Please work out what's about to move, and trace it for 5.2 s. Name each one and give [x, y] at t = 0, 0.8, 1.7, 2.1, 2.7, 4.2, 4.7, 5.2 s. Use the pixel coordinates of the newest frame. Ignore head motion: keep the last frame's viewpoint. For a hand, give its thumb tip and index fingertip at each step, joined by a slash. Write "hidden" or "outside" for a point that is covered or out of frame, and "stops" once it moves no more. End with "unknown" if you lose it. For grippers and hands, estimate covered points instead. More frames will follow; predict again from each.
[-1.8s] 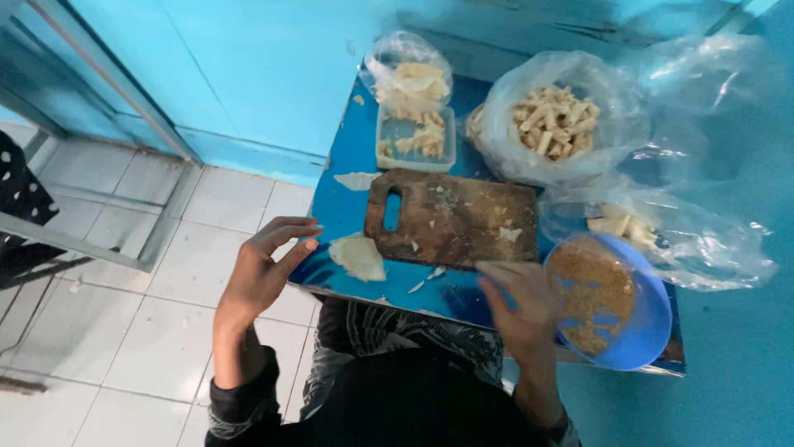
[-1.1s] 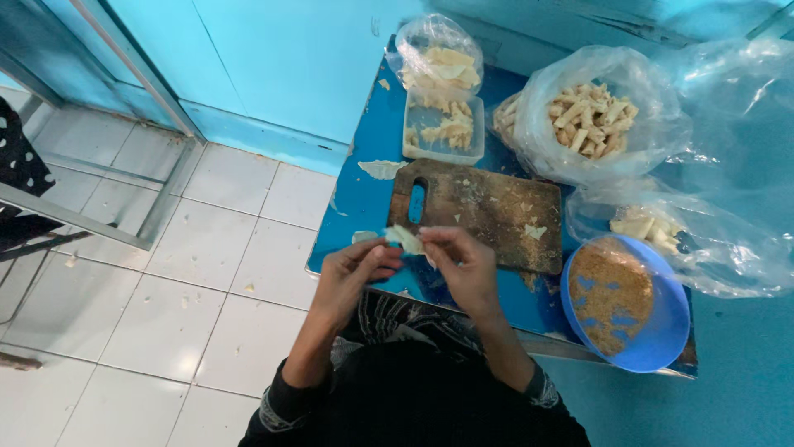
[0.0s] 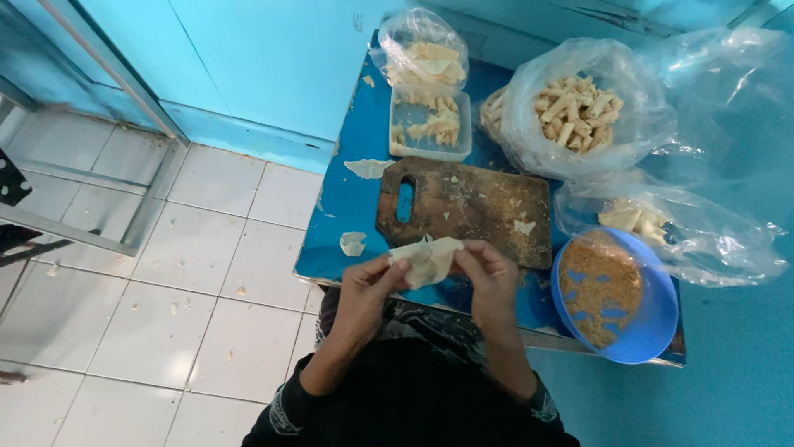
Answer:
thin pale pastry wrapper: [422, 263] [413, 263] [437, 232] [427, 240] [419, 228] [411, 235] stops
thin pale pastry wrapper: [434, 257] [441, 218] hidden hidden hidden hidden hidden hidden
left hand: [403, 267]/[413, 260] [407, 264]/[407, 257] [419, 247]/[431, 225] [411, 257]/[420, 236] [406, 241]/[416, 223] [396, 256]/[409, 230] [401, 248]/[406, 237] [400, 247]/[405, 232]
right hand: [461, 253]/[456, 245] [439, 259]/[442, 226] [490, 215]/[482, 189] [393, 159]/[394, 124] [376, 162]/[389, 140] [434, 218]/[412, 204] [428, 206]/[421, 196] [433, 227]/[406, 201]

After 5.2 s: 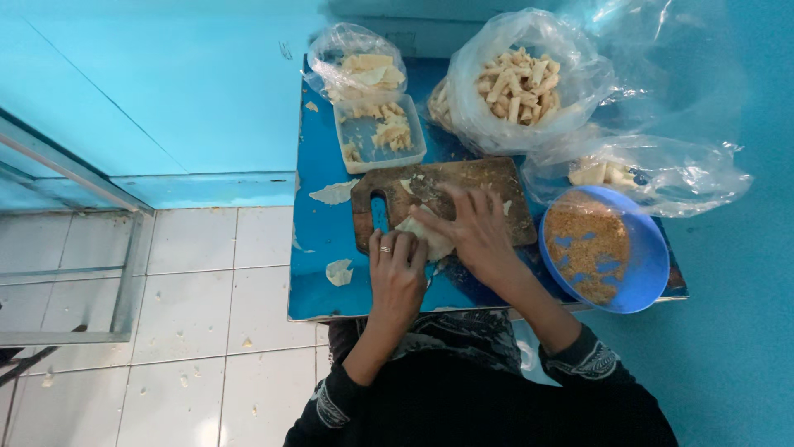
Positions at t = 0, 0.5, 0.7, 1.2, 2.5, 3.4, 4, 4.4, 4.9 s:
thin pale pastry wrapper: [426, 237] [432, 236] [437, 238] [457, 244] [452, 222] [452, 226] [449, 224] [447, 215] [447, 216]
left hand: [420, 255]/[421, 240] [418, 258]/[425, 244] [421, 261]/[428, 247] [440, 257]/[444, 240] [444, 238]/[441, 232] [433, 253]/[438, 245] [442, 244]/[436, 237] [439, 232]/[434, 225] [439, 233]/[437, 226]
right hand: [445, 228]/[414, 210] [567, 237]/[563, 210] [610, 259]/[610, 238] [587, 276]/[584, 247] [475, 247]/[480, 233] [465, 270]/[464, 247] [453, 235]/[455, 231] stops

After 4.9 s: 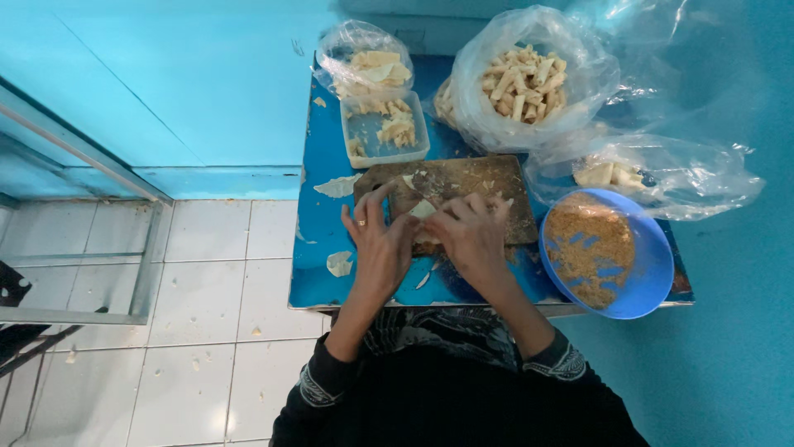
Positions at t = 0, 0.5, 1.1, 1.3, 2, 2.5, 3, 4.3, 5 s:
thin pale pastry wrapper: [422, 214] [411, 225] [431, 186] hidden hidden hidden hidden hidden hidden
thin pale pastry wrapper: hidden hidden [422, 241] [422, 241] [454, 229] [438, 227] [426, 222] stops
left hand: [414, 229]/[412, 223] [404, 236]/[398, 213] [397, 247]/[381, 242] [399, 248]/[391, 244] [441, 224]/[440, 215] [414, 229]/[413, 222] [404, 227]/[408, 218] [425, 237]/[424, 226] [428, 233]/[419, 226]
right hand: [427, 228]/[431, 223] [419, 214]/[424, 204] [435, 196]/[439, 186] [531, 98]/[541, 83] [601, 262]/[604, 232] [589, 237]/[596, 225] [441, 227]/[433, 210] [446, 245]/[442, 225] [441, 229]/[440, 223]

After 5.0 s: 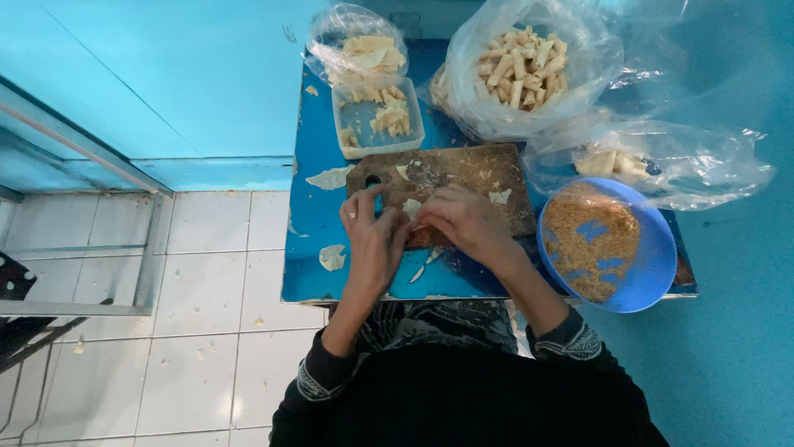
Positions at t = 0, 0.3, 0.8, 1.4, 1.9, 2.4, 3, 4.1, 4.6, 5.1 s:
thin pale pastry wrapper: [413, 211] [410, 204] [408, 199] [408, 201] [400, 207] [409, 190] hidden hidden hidden hidden
stack of pale pastry wrappers: [613, 161] [613, 161] [613, 161] [613, 161] [613, 161] [613, 161] [613, 161] [612, 158] [617, 160] [655, 132]
left hand: [412, 226]/[402, 219] [401, 219]/[400, 213] [401, 212]/[398, 204] [399, 212]/[398, 210] [343, 233]/[336, 217] [324, 264]/[313, 251] [323, 241]/[314, 228] [365, 239]/[355, 229] [363, 245]/[353, 235] [370, 258]/[357, 250]
right hand: [425, 221]/[423, 215] [420, 223]/[420, 210] [409, 217]/[421, 209] [411, 208]/[416, 199] [401, 190]/[405, 177] [412, 191]/[418, 182] [469, 192]/[470, 171] [638, 170]/[651, 135] [655, 151]/[654, 139] [671, 148]/[671, 132]

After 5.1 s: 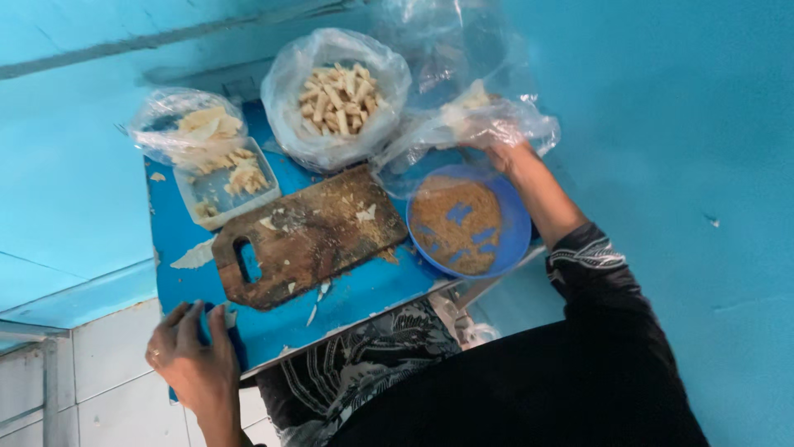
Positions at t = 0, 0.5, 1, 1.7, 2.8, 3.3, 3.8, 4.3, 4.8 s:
stack of pale pastry wrappers: [469, 114] [449, 212] [221, 303] [257, 290] [245, 286] stops
bunch of pale wrapper scraps: [207, 124] [207, 124] [207, 124] [207, 124] [207, 124] [236, 86] [206, 66] [231, 86] [205, 67]
left hand: [218, 311]/[201, 308] [171, 379]/[164, 375] [135, 380]/[131, 356] [216, 284]/[194, 265] [111, 61]/[104, 43] [209, 35]/[199, 19] outside [201, 23]/[209, 20] [179, 0]/outside
right hand: [468, 122]/[465, 110] [456, 232]/[441, 217] [204, 337]/[158, 324] [269, 249]/[253, 231] [315, 208]/[304, 195] [310, 202]/[295, 187] [308, 208]/[294, 193] [314, 213]/[301, 201] [312, 217]/[301, 207]

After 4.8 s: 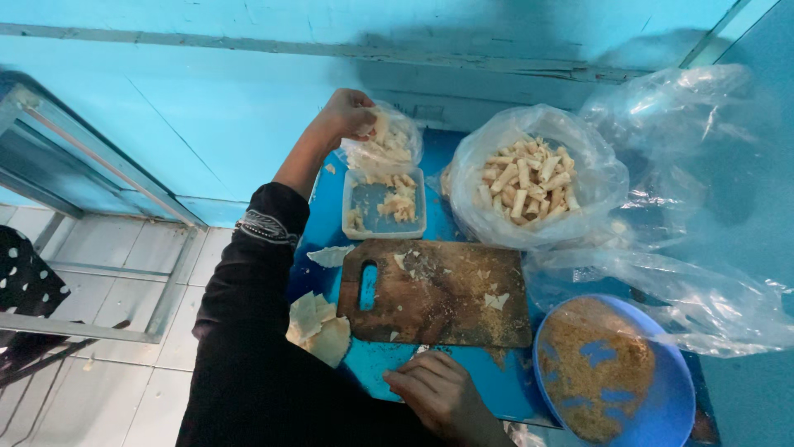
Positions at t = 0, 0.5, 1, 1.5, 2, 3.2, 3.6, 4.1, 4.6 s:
stack of pale pastry wrappers: [318, 328] [318, 328] [318, 328] [318, 328] [302, 350] [201, 422] stops
bunch of pale wrapper scraps: [382, 129] [377, 130] [382, 139] [355, 159] stops
thin pale pastry wrapper: hidden hidden hidden hidden hidden [355, 391] [366, 359] [338, 383] [338, 383]
thin pale pastry wrapper: hidden hidden hidden hidden hidden [329, 404] [265, 406] [294, 429] [318, 429]
left hand: [383, 114]/[383, 108] [384, 106]/[378, 111] [387, 111]/[375, 105] [281, 306]/[269, 278] outside/[189, 429] [297, 405]/[310, 403] [227, 411]/[231, 408] [279, 436]/[298, 423] [317, 437]/[319, 424]
right hand: [394, 391]/[389, 378] [397, 394]/[390, 378] [393, 407]/[388, 390] [384, 420]/[380, 400] outside/[230, 436] [371, 397]/[367, 390] [346, 404]/[344, 391] outside/[308, 438] outside/[330, 438]

